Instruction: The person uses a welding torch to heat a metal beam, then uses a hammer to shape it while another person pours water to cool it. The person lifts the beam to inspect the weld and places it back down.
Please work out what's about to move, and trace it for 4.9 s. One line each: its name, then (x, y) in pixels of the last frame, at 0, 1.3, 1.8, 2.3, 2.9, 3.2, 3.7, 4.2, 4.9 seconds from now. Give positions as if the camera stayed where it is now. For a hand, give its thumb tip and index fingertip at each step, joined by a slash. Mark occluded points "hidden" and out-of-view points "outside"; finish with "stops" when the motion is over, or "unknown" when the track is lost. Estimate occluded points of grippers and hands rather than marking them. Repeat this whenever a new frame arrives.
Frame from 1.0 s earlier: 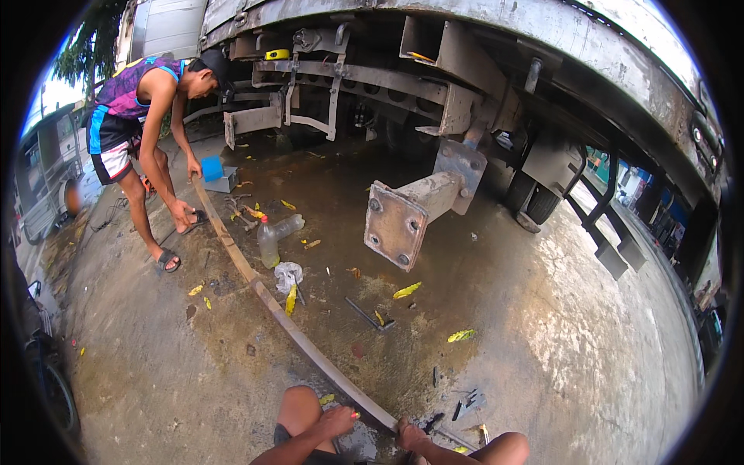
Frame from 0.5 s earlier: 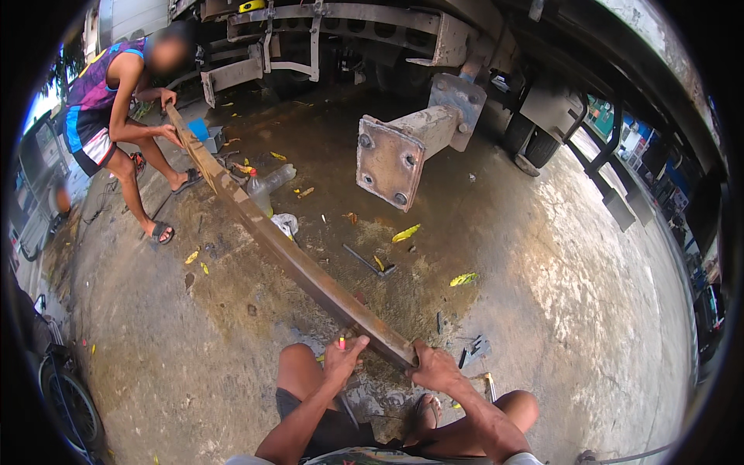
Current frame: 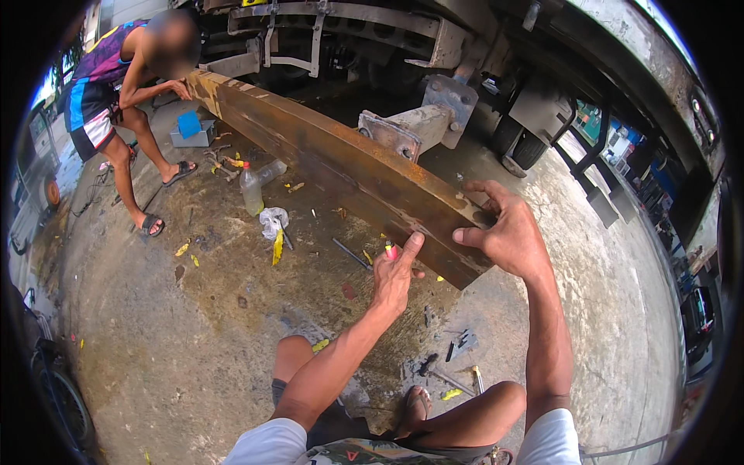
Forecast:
long rusty metal beam: (328, 160) (347, 151) (354, 153) (389, 165) (418, 174) (415, 175) (413, 188) (421, 170) (423, 167)
pink and yellow lighter: (391, 251) (408, 233) (410, 235) (418, 246) (425, 257) (427, 261) (410, 275) (424, 262) (421, 258)
left hand: (417, 239)/(416, 246) (439, 219)/(433, 221) (442, 224)/(436, 224) (446, 232)/(438, 238) (446, 243)/(444, 248) (448, 245)/(444, 251) (431, 265)/(425, 261) (446, 245)/(439, 252) (443, 244)/(434, 253)
right hand: (462, 233)/(468, 192) (483, 206)/(486, 174) (487, 212)/(489, 182) (501, 230)/(500, 201) (521, 260)/(525, 211) (508, 261)/(519, 229) (502, 280)/(509, 244) (519, 249)/(522, 222) (510, 251)/(521, 219)

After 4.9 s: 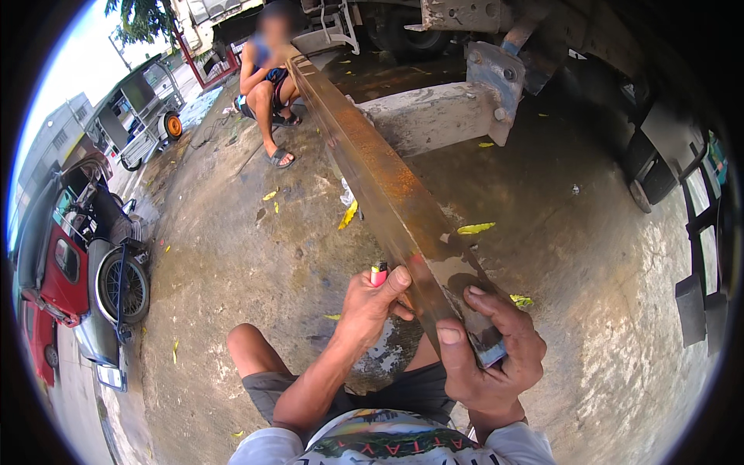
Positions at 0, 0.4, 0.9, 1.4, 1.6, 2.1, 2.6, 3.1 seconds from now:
long rusty metal beam: (372, 167) (376, 171) (403, 176) (388, 180) (390, 184) (402, 202) (407, 203) (389, 207)
pink and yellow lighter: (379, 276) (376, 275) (333, 260) (317, 164) (314, 163) (310, 156) hidden hidden
left hand: (405, 270)/(414, 276) (401, 270)/(410, 276) (369, 243)/(349, 232) (351, 151)/(340, 182) (346, 149)/(336, 179) (334, 160)/(327, 174) (336, 251)/(319, 259) (310, 169)/(290, 198)
right hand: (439, 327)/(475, 288) (433, 327)/(469, 289) (423, 334)/(458, 295) (416, 340)/(465, 294) (407, 345)/(474, 291) (432, 340)/(460, 307) (446, 354)/(460, 321) (445, 353)/(455, 323)

